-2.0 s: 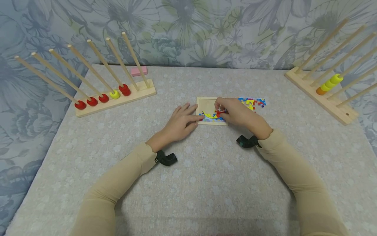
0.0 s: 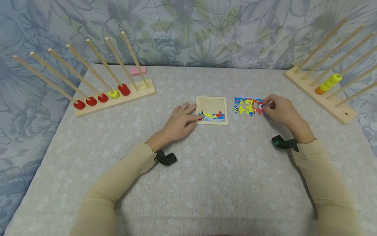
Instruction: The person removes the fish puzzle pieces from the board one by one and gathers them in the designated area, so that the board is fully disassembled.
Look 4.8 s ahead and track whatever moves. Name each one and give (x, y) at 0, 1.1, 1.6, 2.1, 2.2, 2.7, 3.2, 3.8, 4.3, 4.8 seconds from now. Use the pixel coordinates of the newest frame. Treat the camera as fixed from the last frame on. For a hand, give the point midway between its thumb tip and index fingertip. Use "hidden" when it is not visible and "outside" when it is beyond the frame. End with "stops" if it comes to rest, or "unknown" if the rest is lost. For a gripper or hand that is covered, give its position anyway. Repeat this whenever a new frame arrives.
right hand: (258, 107) (257, 112) (257, 112) (258, 109) (255, 109) (214, 108) (197, 114) (197, 116) (200, 113) (203, 111)

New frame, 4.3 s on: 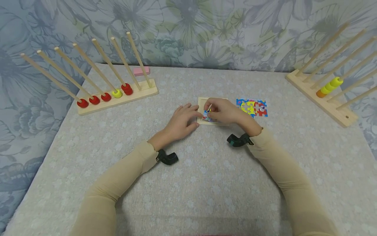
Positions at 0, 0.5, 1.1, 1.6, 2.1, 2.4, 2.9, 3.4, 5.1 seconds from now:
blue and yellow corner puzzle piece: (207, 115) (209, 115) (241, 115) (242, 120) (240, 120) (240, 119) (240, 119) (240, 119) hidden
right hand: (202, 113) (205, 112) (236, 113) (238, 118) (239, 121) (239, 121) (239, 120) (238, 120) (207, 119)

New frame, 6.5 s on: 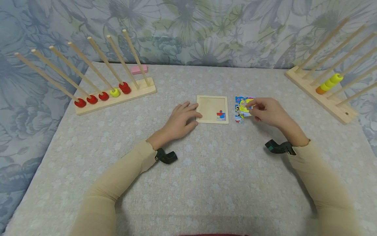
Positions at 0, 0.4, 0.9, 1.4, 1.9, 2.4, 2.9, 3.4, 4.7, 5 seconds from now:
yellow and blue edge puzzle piece: (247, 112) (252, 117) (250, 119) stops
right hand: (243, 110) (249, 116) (248, 117) (250, 117) (250, 118) (246, 113) (221, 109) (215, 114) stops

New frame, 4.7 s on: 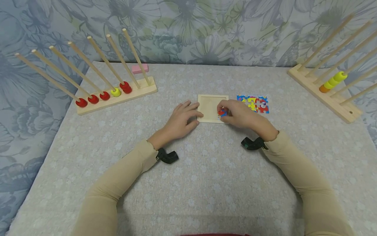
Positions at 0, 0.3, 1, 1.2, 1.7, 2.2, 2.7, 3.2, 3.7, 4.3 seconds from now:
red and blue corner puzzle piece: (223, 113) (223, 113) (222, 113) (222, 113) (253, 108) (267, 117) (265, 118) (264, 118) (264, 117) hidden
right hand: (215, 116) (215, 116) (216, 115) (216, 114) (246, 108) (261, 114) (262, 114) (262, 116) (262, 118) unknown

